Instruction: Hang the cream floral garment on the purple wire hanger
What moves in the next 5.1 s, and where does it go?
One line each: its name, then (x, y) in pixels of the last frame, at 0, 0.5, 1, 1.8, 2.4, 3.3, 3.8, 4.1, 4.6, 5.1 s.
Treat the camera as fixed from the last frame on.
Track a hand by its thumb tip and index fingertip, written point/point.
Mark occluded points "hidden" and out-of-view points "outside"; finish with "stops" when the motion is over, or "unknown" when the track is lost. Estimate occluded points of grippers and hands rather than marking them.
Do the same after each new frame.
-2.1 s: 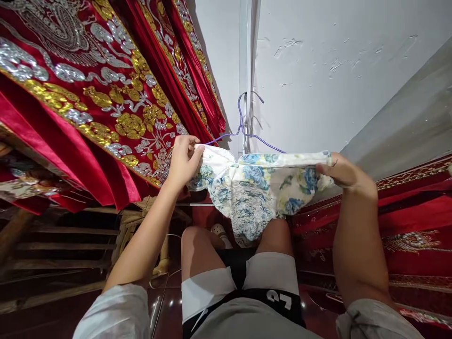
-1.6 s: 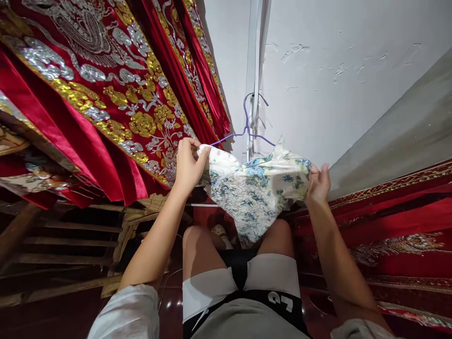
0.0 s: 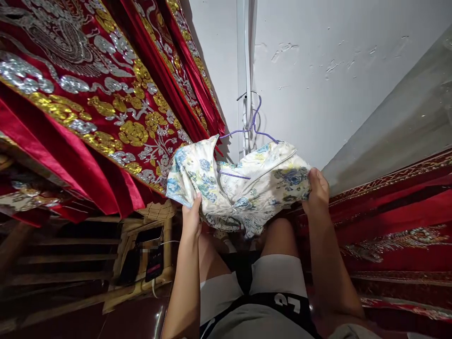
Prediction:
cream floral garment: (239, 186) (225, 185) (229, 189) (241, 181) (240, 188) (254, 185) (258, 218) (250, 218) (235, 209) (244, 192)
purple wire hanger: (251, 141) (248, 141) (252, 141) (244, 142) (244, 142) (244, 142) (244, 142) (244, 142) (244, 142) (265, 147)
left hand: (201, 191)/(197, 185) (220, 206)/(210, 194) (218, 204)/(210, 195) (242, 213)/(242, 216) (240, 150)/(245, 145) (218, 190)/(219, 194) (260, 202)/(260, 204) (241, 214)/(242, 217) (207, 209)/(204, 213) (208, 163)/(210, 166)
right hand: (311, 168)/(305, 172) (241, 207)/(239, 217) (241, 205)/(244, 217) (248, 155)/(250, 166) (243, 149)/(243, 160) (251, 198)/(252, 208) (262, 191)/(252, 209) (254, 200)/(253, 196) (261, 172)/(256, 171) (279, 182)/(276, 183)

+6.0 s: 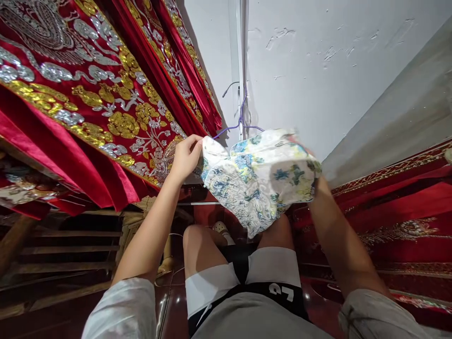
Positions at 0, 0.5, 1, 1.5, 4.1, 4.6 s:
cream floral garment: (256, 179) (250, 180) (239, 178) (240, 175) (225, 183) (227, 181)
purple wire hanger: (240, 128) (241, 134) (249, 131) (244, 127) (235, 136) (235, 132)
left hand: (203, 141)/(206, 143) (199, 145)/(203, 148) (202, 147)/(203, 154) (197, 142)/(198, 148) unknown
right hand: (288, 152)/(287, 155) (273, 185)/(275, 172) (292, 150)/(300, 135) (291, 142)/(291, 148) (243, 206)/(246, 217) (248, 201)/(248, 217)

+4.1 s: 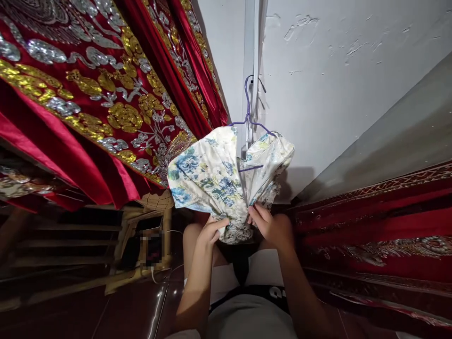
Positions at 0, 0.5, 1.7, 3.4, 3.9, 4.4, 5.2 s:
cream floral garment: (230, 184) (231, 181) (241, 176) (255, 218) (252, 202) (239, 203) (240, 193)
purple wire hanger: (249, 136) (248, 132) (245, 134) (245, 134) (245, 134) (245, 134) (259, 136)
right hand: (248, 209)/(250, 221) (254, 204)/(253, 220) (254, 146)/(252, 158) unknown

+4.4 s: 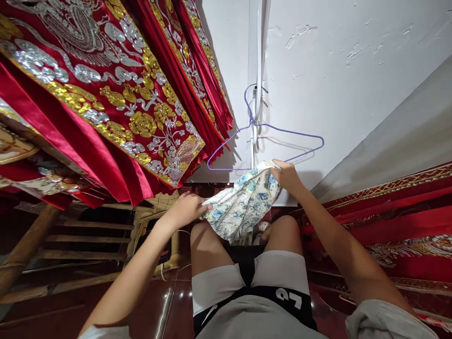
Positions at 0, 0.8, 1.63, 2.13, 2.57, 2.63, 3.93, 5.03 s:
cream floral garment: (244, 202) (245, 192) (256, 183) (257, 177) (258, 178) (260, 178) (266, 180) (233, 182)
purple wire hanger: (257, 141) (255, 138) (252, 133) (247, 131) (247, 127) (247, 128) (293, 127) (257, 131)
left hand: (209, 205)/(205, 210) (213, 153)/(218, 153) (213, 153)/(215, 156) (208, 139)/(209, 142) (210, 142)/(212, 145) (211, 145)/(213, 147) (217, 164)/(232, 166) (237, 212)/(229, 198)
right hand: (269, 169)/(275, 173) (279, 166)/(276, 156) (299, 145)/(308, 130) (295, 145)/(289, 151) unknown

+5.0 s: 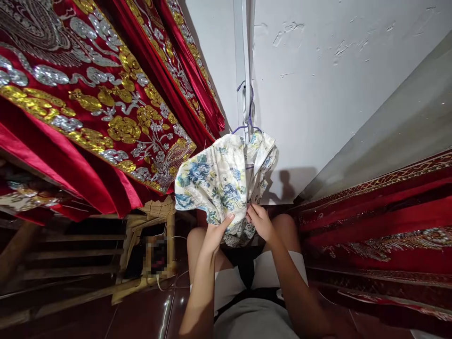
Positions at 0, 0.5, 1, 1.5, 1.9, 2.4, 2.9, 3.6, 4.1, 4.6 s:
cream floral garment: (227, 184) (230, 183) (228, 184) (246, 175) (250, 173) (249, 180) (250, 182) (252, 173) (264, 175) (264, 173)
left hand: (233, 215)/(225, 201) (230, 210)/(218, 197) (226, 211)/(217, 199) (238, 215)/(236, 211) (235, 214)/(237, 213) (233, 211)/(233, 215) (242, 153)/(245, 155) (188, 162)/(190, 165) (210, 153)/(215, 156) unknown
right hand: (246, 205)/(248, 221) (242, 208)/(244, 217) (240, 211)/(243, 222) (233, 216)/(235, 225) (230, 210)/(229, 218) (235, 143)/(236, 154) (242, 155)/(241, 166) (246, 207)/(249, 217) (272, 212)/(274, 223) (254, 212)/(254, 220)

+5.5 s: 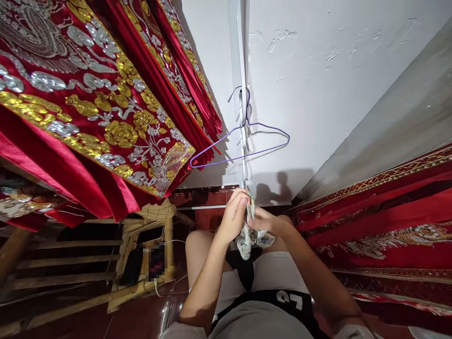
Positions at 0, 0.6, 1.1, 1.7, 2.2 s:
cream floral garment: (251, 234) (244, 197) (241, 197) (237, 185) (240, 201)
purple wire hanger: (244, 138) (244, 138) (244, 138) (255, 141) (256, 145)
left hand: (247, 200)/(250, 205) (225, 216)/(217, 223) (201, 192)/(208, 188) (186, 166)/(192, 162) (206, 157)/(220, 142)
right hand: (245, 223)/(245, 220) (254, 155)/(252, 143) (269, 170)/(278, 175) (263, 171)/(267, 176) (264, 181)/(263, 185)

